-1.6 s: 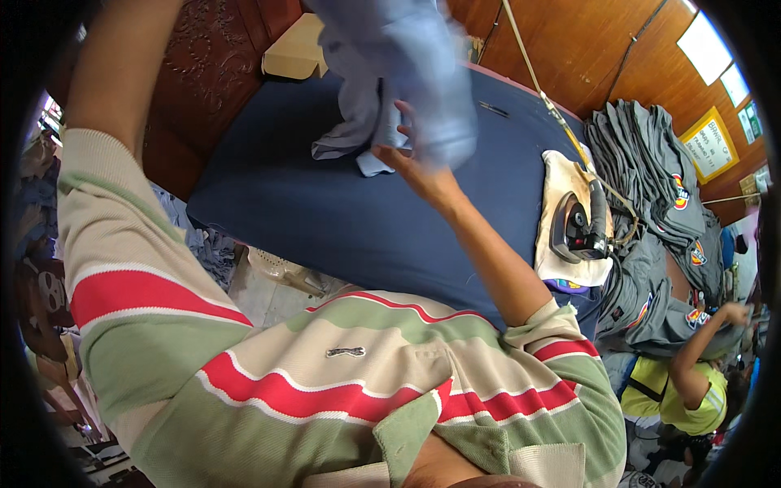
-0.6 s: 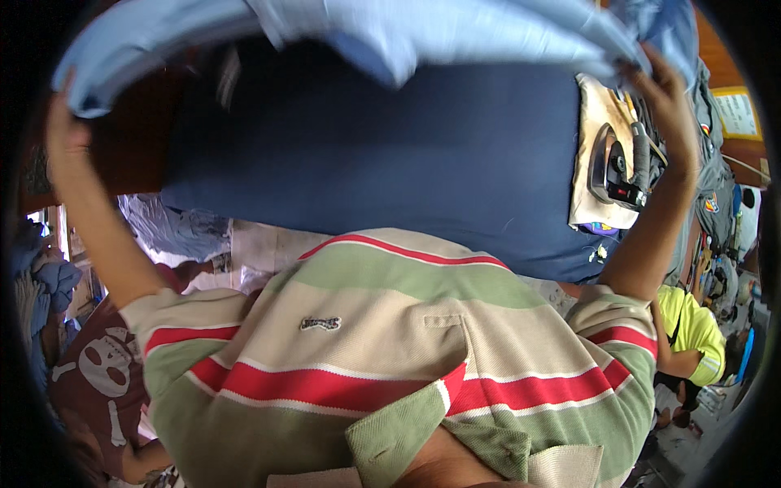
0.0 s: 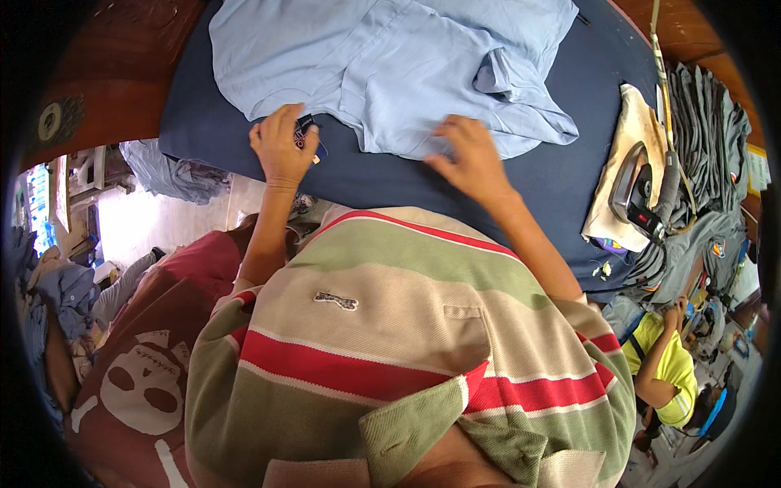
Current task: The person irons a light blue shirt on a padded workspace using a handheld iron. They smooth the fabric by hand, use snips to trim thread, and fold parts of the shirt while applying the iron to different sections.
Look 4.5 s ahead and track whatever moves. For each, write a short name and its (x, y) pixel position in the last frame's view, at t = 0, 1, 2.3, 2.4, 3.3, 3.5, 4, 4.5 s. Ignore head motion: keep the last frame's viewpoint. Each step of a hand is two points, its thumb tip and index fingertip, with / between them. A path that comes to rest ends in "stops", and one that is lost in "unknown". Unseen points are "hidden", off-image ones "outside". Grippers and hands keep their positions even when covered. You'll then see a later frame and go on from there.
black thread snips: (582, 18) (582, 18) (363, 50) (365, 48) (371, 47) (371, 49) (370, 49) (353, 60)
left hand: (308, 125)/(298, 103) (331, 107)/(333, 98) (327, 97)/(330, 85) (326, 97)/(329, 84) (335, 92)/(335, 89) (340, 91)/(335, 88) (336, 90)/(333, 89) (326, 98)/(331, 84)
right hand: (440, 151)/(449, 134) (596, 50)/(600, 44) (357, 54)/(349, 54) (356, 51)/(347, 51) (365, 51)/(350, 51) (363, 52)/(350, 52) (363, 54)/(348, 52) (349, 65)/(338, 69)

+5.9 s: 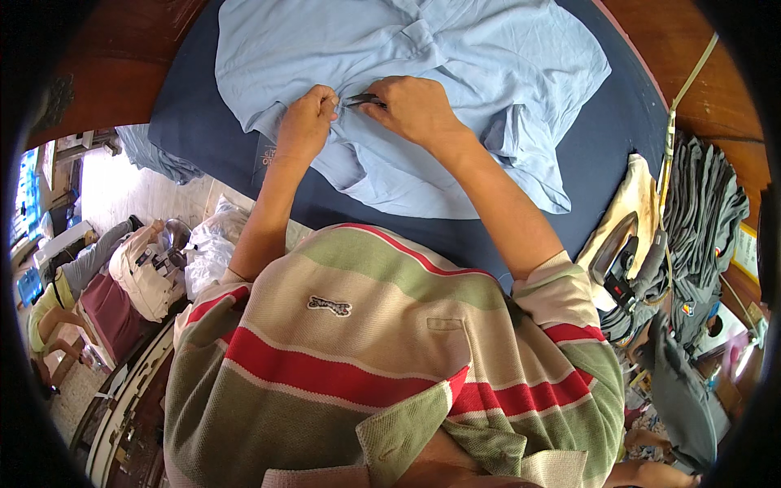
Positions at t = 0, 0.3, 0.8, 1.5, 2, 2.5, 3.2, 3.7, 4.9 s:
light blue shirt: (409, 98) (408, 97) (403, 101) (416, 94) (422, 97) (425, 88) (423, 66) (422, 86) (412, 113)
black thread snips: (362, 99) (356, 99) (384, 81) (620, 116) stops
left hand: (333, 97)/(333, 100) (332, 99)/(333, 101) (313, 99)/(317, 95) (327, 127)/(333, 100) (336, 175)/(352, 164) (493, 128)/(505, 104) (492, 120)/(492, 108) (504, 161)/(512, 143) (480, 159)/(495, 128)
right hand: (364, 107)/(382, 101) (357, 106)/(375, 102) (383, 94)/(395, 82) (575, 165)/(577, 160) (568, 211)/(576, 196) (540, 227)/(553, 210) (546, 187)/(555, 179) (519, 222)/(525, 210) (515, 177)/(539, 155)

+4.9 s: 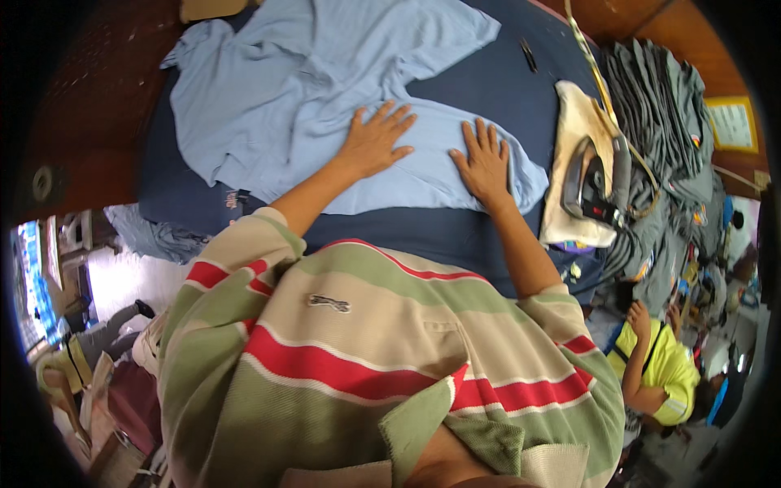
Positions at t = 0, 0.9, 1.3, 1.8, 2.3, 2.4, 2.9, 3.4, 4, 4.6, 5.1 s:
steam iron: (596, 183) (573, 156) (444, 133) (391, 170) (453, 149) (462, 131) (460, 126) (457, 133) (442, 148) (451, 147) (440, 178)
left hand: (410, 147)/(413, 116) (347, 166)/(346, 147) (308, 190)/(285, 172) (295, 187)/(287, 169) (403, 180)/(392, 145) (394, 184)/(383, 150) (389, 188)/(379, 155) (393, 98)/(401, 78) (390, 100)/(401, 79) (393, 189)/(387, 155) (351, 188)/(341, 159)
right hand: (453, 152)/(468, 124) (583, 144)/(589, 119) (430, 121)/(434, 97) (369, 175)/(378, 148) (432, 119)/(457, 109) (440, 95)/(466, 88) (436, 92)/(460, 86) (436, 111)/(454, 101) (437, 153)/(440, 127) (432, 128)/(444, 103) (428, 187)/(436, 159)

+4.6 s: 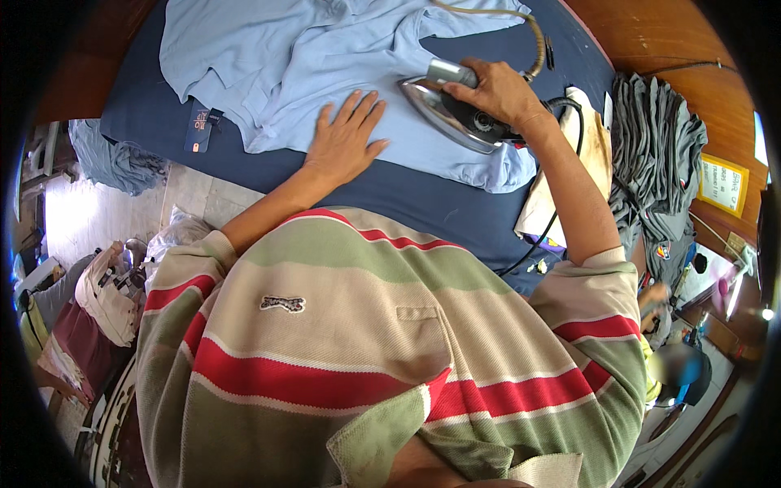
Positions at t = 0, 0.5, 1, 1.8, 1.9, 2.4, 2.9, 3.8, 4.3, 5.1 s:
light blue shirt: (336, 67) (336, 67) (336, 67) (352, 49) (353, 48) (334, 49) (330, 72) (329, 138) (248, 479) (356, 85)
black thread snips: (549, 54) (549, 54) (549, 54) (549, 54) (549, 54) (559, 57) (563, 77) stops
steam iron: (459, 111) (440, 139) (508, 92) (595, 167) stops
left hand: (379, 141)/(382, 105) (335, 130)/(332, 97) (344, 156)/(348, 139) (226, 95)/(214, 94) (232, 95)/(231, 91) (202, 123)/(221, 113) (191, 126)/(206, 119) (124, 49)/(140, 28) unknown
right hand: (443, 87)/(460, 68) (426, 144)/(438, 119) (500, 54)/(515, 43) (553, 89)/(563, 78) (537, 65)/(547, 53) (552, 58)/(565, 52) (524, 125)/(529, 127) (555, 149)/(556, 147) (626, 369)/(652, 357) (488, 199)/(496, 205)

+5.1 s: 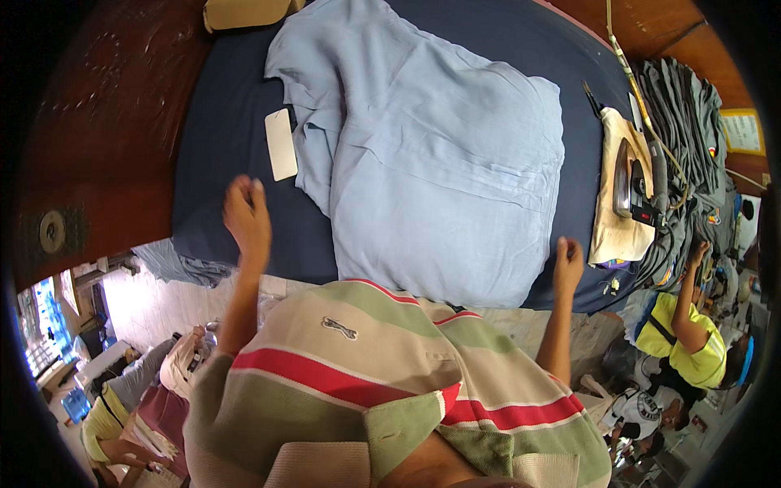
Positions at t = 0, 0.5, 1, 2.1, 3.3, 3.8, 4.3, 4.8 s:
light blue shirt: (427, 171) (434, 170) (426, 177) (402, 194) (405, 186) (428, 177) (439, 172) (414, 175)
left hand: (257, 181)/(252, 178) (308, 193)/(334, 177) (232, 194)/(251, 176) (258, 214)/(239, 209) (235, 122)/(231, 107) (373, 61)/(377, 50) (373, 42)/(377, 35) (265, 90)/(257, 82)
right hand: (559, 239)/(566, 241) (550, 237)/(542, 227) (552, 233)/(544, 220) (547, 205)/(559, 185) (556, 124)/(559, 112) (565, 118)/(564, 106) (573, 99)/(576, 90) (550, 151)/(564, 128)

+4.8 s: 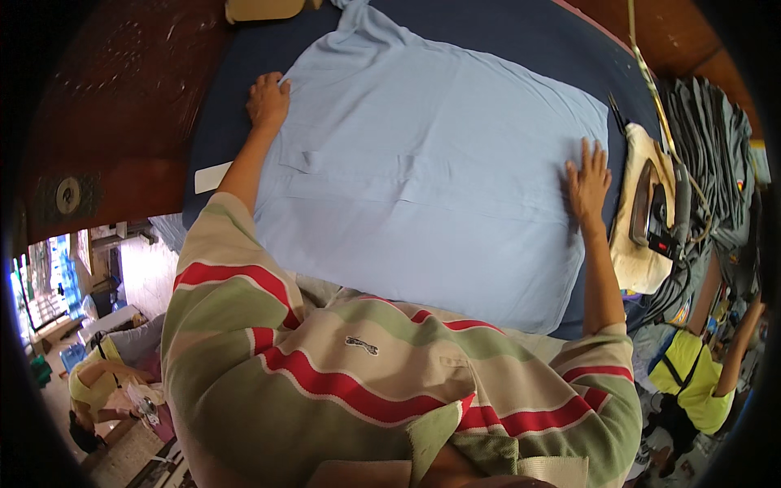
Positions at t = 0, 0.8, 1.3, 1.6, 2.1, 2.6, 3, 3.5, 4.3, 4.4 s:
light blue shirt: (421, 177) (436, 165) (431, 158) (454, 160) (444, 162) (440, 160) (433, 167) stops
left hand: (282, 81)/(275, 73) (408, 50)/(401, 43) (403, 40)/(406, 29) (391, 168)/(394, 151) (387, 166)/(383, 163) (383, 173)/(381, 170) (386, 187)/(383, 183) (410, 62)/(417, 45) (401, 75)/(401, 49) (403, 74)/(402, 48)
right hand: (567, 165)/(585, 142) (588, 107)/(594, 105) (594, 110)/(598, 99) (612, 187)/(611, 195) (587, 226)/(593, 231) (593, 237)/(598, 240) (589, 253)/(597, 253) (602, 127)/(606, 122) (567, 127)/(581, 107) (569, 127)/(583, 107)

